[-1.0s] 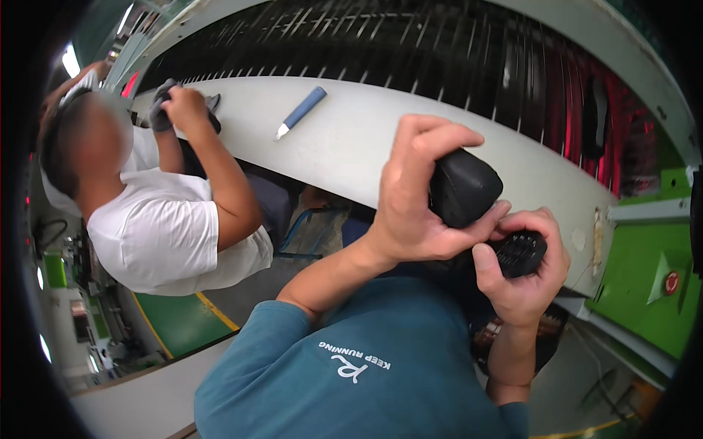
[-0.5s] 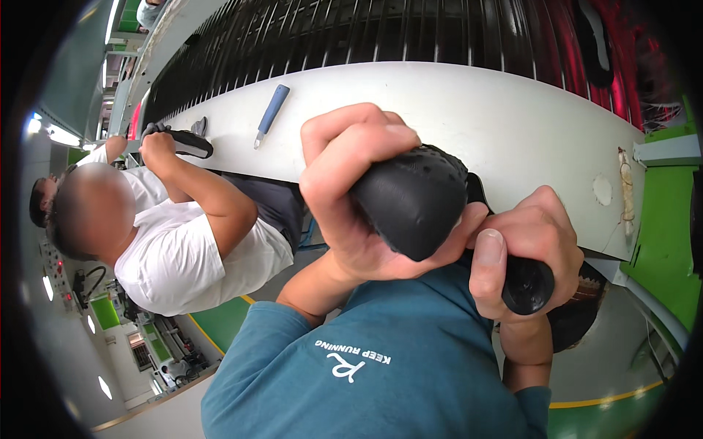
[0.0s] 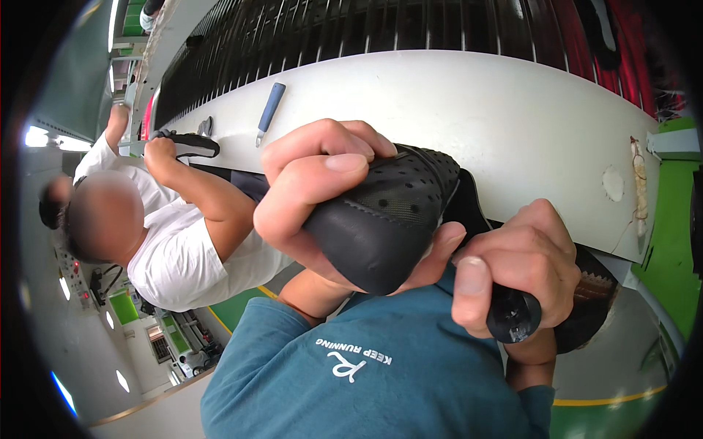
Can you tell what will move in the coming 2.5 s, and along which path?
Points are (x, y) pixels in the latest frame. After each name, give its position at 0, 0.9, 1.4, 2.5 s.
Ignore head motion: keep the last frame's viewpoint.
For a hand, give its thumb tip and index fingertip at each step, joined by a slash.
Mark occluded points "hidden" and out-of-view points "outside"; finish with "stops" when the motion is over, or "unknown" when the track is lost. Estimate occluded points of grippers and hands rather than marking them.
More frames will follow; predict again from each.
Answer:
black shoe with partly attached sole: (390, 214) (369, 163) (384, 240) (378, 271)
left hand: (452, 227)/(304, 153) (389, 126)/(345, 67) (393, 201)/(398, 133) (289, 193)/(419, 187)
right hand: (450, 258)/(480, 263) (368, 212)/(404, 143) (397, 226)/(417, 202) (411, 251)/(435, 236)

